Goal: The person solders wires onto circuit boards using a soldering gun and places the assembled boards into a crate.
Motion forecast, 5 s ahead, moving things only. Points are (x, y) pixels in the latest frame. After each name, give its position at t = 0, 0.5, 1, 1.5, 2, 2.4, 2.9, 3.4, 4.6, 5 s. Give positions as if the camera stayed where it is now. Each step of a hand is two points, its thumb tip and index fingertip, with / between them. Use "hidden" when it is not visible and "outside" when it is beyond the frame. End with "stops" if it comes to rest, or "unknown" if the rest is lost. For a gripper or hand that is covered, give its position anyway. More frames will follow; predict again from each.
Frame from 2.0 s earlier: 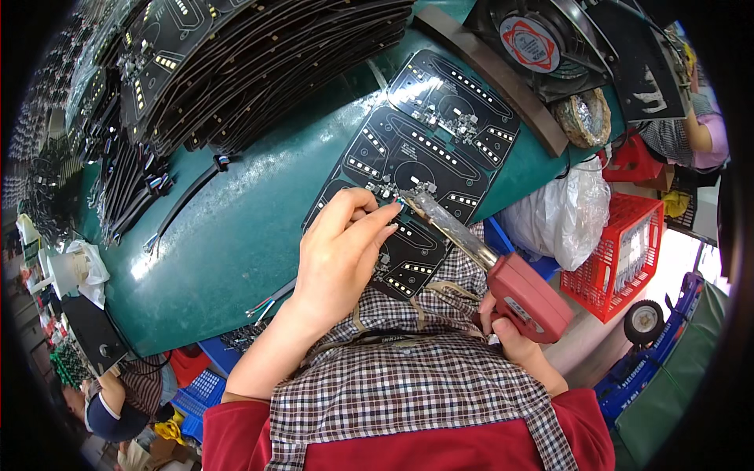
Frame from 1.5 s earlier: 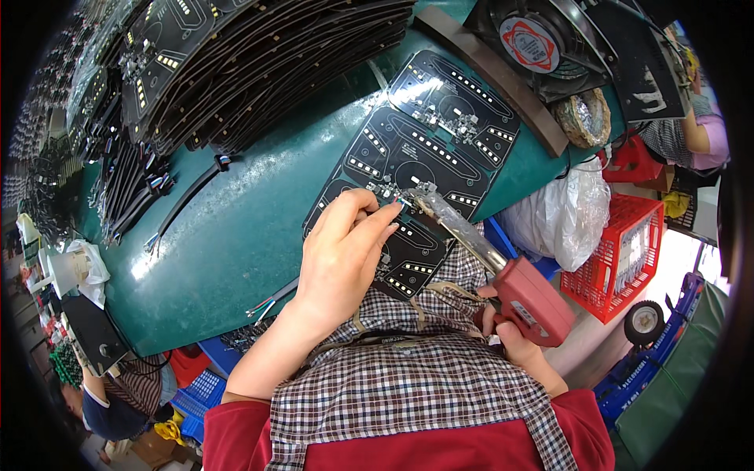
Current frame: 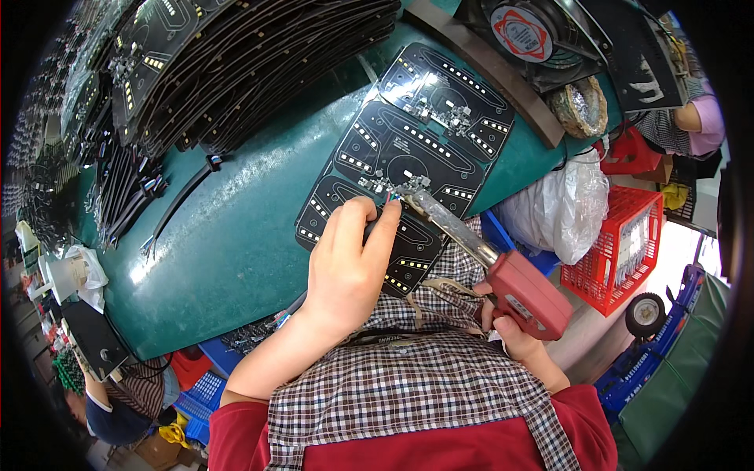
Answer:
red soldering gun: (508, 276) (503, 282) (508, 281) (505, 281) (505, 280) (504, 279) (505, 275) (510, 275) (619, 238) (634, 233)
short black cable with colored leads: (336, 265) (349, 266) (345, 264) (346, 264) (351, 268) (350, 270) (353, 269) (349, 271) (344, 265) (355, 258)
left hand: (383, 228)/(391, 206) (384, 234)/(391, 203) (378, 230)/(394, 204) (385, 227)/(397, 206) (388, 235)/(397, 203) (385, 230)/(401, 205) (384, 236)/(398, 202) (381, 233)/(399, 203) (377, 239)/(387, 207) (254, 181)/(241, 169)
right hand: (489, 318)/(486, 284) (475, 320)/(481, 288) (482, 327)/(483, 286) (476, 323)/(481, 293) (477, 326)/(488, 275) (476, 325)/(490, 272) (479, 320)/(488, 275) (484, 323)/(495, 272) (578, 273)/(591, 234) (600, 258)/(615, 232)

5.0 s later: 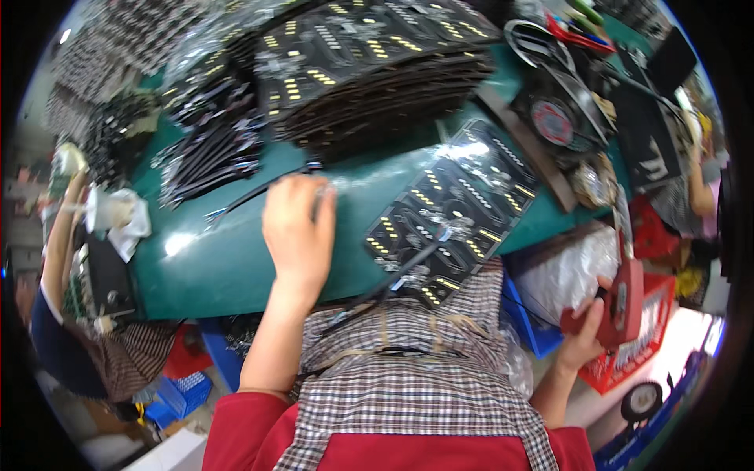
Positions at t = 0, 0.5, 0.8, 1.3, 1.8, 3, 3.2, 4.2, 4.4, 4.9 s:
red soldering gun: (627, 280) (607, 280) (596, 275) (564, 262) (551, 255) (556, 251) (551, 254) (546, 266) (540, 268) (556, 264)
short black cable with colored leads: (262, 190) (274, 231) (408, 208) (416, 198) (415, 205) (416, 206) (420, 209) (429, 217) (432, 219) (434, 221)
left hand: (329, 197)/(322, 184) (317, 206)/(324, 188) (444, 192)/(463, 171) (450, 204)/(467, 186) (439, 213)/(467, 189) (450, 219)/(467, 191) (446, 218)/(471, 190) (452, 221)/(474, 193) stops
right hand: (596, 302)/(611, 281) (581, 306)/(597, 282) (568, 306)/(582, 277) (553, 299)/(553, 261) (544, 290)/(534, 264) (548, 290)/(540, 259) (544, 290)/(536, 262) (531, 303)/(535, 262) (520, 303)/(544, 252) (544, 302)/(543, 265)

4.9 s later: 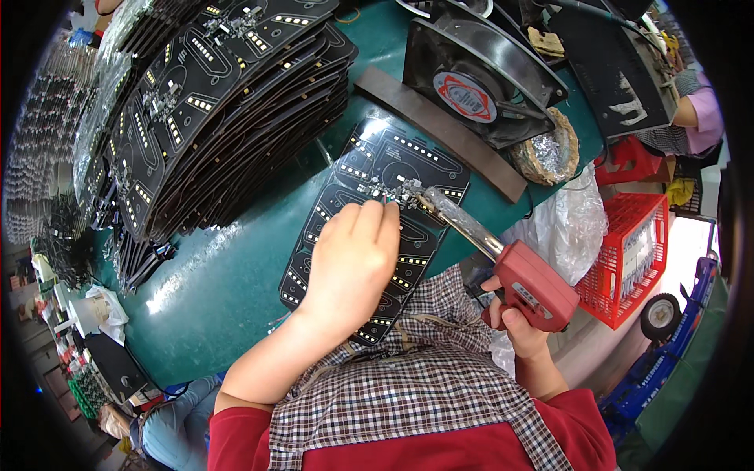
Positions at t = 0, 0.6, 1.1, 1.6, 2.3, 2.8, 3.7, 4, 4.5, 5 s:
red soldering gun: (516, 265) (521, 264) (505, 271) (500, 272) (501, 268) (513, 265) (602, 318) (597, 300) (593, 355) (586, 313)
black LED circuit board: (382, 230) (382, 230) (382, 230) (382, 230) (382, 230) (382, 230) (244, 451) (263, 391) (237, 411) (192, 442)
left hand: (379, 240)/(394, 207) (381, 222)/(385, 202) (381, 244)/(393, 210) (383, 246)/(391, 209) (384, 244)/(394, 206) (384, 244)/(395, 206) (253, 421)/(249, 416) (255, 412)/(253, 407) (296, 375)/(294, 363) (219, 291)/(135, 247)
right hand: (501, 317)/(502, 262) (509, 316)/(506, 258) (486, 320)/(494, 261) (481, 318)/(494, 262) (478, 318)/(489, 266) (497, 321)/(502, 262) (579, 321)/(595, 281) (570, 310)/(584, 259) (566, 356)/(594, 317) (559, 331)/(583, 298)

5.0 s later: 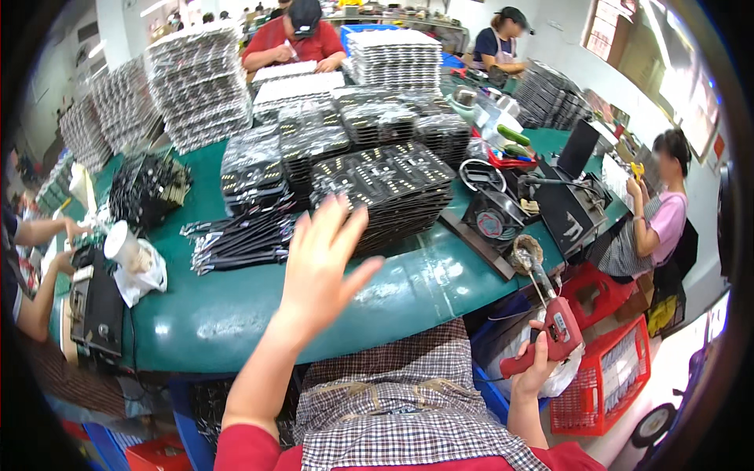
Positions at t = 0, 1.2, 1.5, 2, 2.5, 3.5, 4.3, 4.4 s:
red soldering gun: (558, 323) (562, 321) (563, 320) (550, 318) (539, 334) (497, 351) (470, 360) (469, 359)
black LED circuit board: (383, 172) (413, 286) stops
short black cable with colored leads: hidden hidden hidden (238, 268) (244, 264) (318, 353) (348, 357) (348, 356)
short black cable with colored leads: hidden hidden hidden hidden (242, 263) (253, 283) stops
left hand: (375, 262)/(364, 210) (391, 369)/(404, 321) (408, 362)/(421, 314) (266, 266)/(260, 258) (261, 267)/(255, 254) (367, 345)/(373, 330) (384, 347)/(387, 329) (384, 346)/(387, 328)
right hand: (544, 335)/(554, 319) (549, 336)/(553, 321) (550, 336)/(550, 323) (537, 336)/(539, 322) (524, 354)/(530, 335) (485, 380)/(485, 353) (462, 388)/(458, 371) (461, 385)/(457, 373)

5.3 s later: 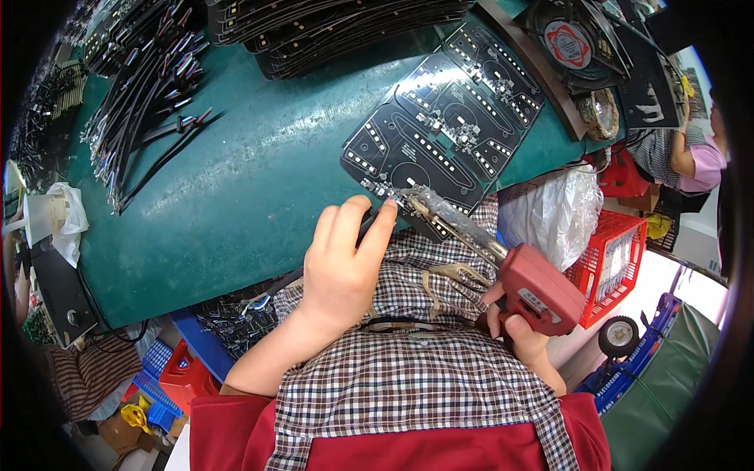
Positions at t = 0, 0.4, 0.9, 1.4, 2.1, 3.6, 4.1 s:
red soldering gun: (521, 268) (508, 276) (514, 277) (509, 285) (511, 289) (500, 279) (505, 276)
short black cable with colored leads: (322, 256) (324, 257) (332, 257) (340, 260) (342, 256) (345, 265) (347, 264)
right hand: (506, 322)/(498, 275) (486, 323)/(489, 282) (491, 333)/(498, 272) (481, 330)/(491, 280) (480, 334)/(497, 275) (477, 326)/(483, 282) (488, 322)/(489, 280)

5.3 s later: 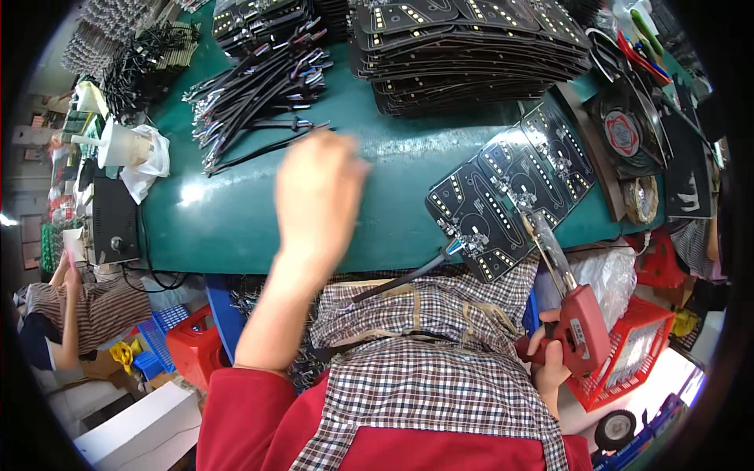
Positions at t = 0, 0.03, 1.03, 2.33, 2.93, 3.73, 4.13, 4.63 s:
red soldering gun: (578, 311) (579, 309) (574, 292) (574, 284) (550, 300) (552, 301) (558, 300) (551, 311)
short black cable with colored leads: (269, 147) (269, 147) (423, 239) (423, 243) (425, 241) (431, 244) stops
left hand: (364, 181)/(362, 158) (330, 150)/(324, 128) (463, 235)/(491, 199) (469, 229)/(488, 205) (462, 236)/(491, 202) (471, 236)/(494, 205) stops
right hand: (551, 345)/(558, 307) (554, 342)/(561, 305) (559, 329)/(557, 289) (553, 328)/(560, 281) (521, 334)/(544, 292) (524, 338)/(540, 296) (544, 333)/(530, 318) (515, 344)/(532, 305)

